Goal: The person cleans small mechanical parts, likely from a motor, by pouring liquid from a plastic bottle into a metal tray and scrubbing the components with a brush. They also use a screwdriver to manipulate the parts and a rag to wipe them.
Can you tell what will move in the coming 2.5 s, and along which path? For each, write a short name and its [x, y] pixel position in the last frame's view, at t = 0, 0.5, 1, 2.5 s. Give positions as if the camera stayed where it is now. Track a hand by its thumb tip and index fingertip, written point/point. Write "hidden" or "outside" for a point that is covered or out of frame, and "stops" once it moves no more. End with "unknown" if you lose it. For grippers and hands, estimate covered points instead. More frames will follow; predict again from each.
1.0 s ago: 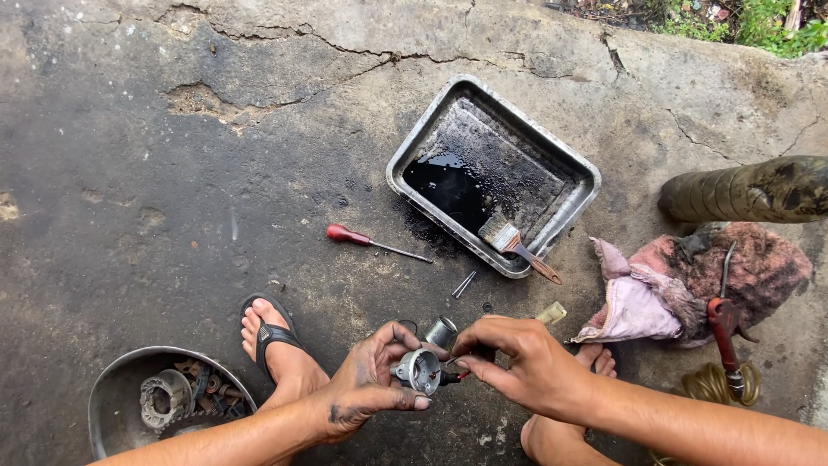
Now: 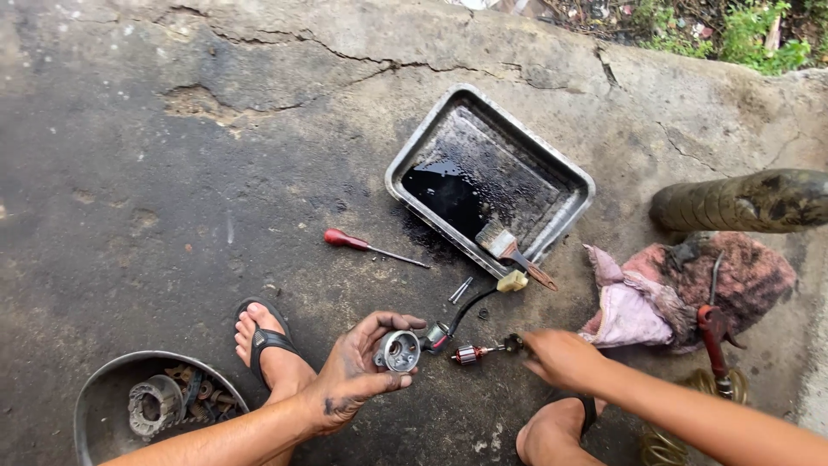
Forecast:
left hand: [407, 379]/[405, 326] [407, 392]/[404, 329] [405, 390]/[402, 332] [407, 398]/[404, 337]

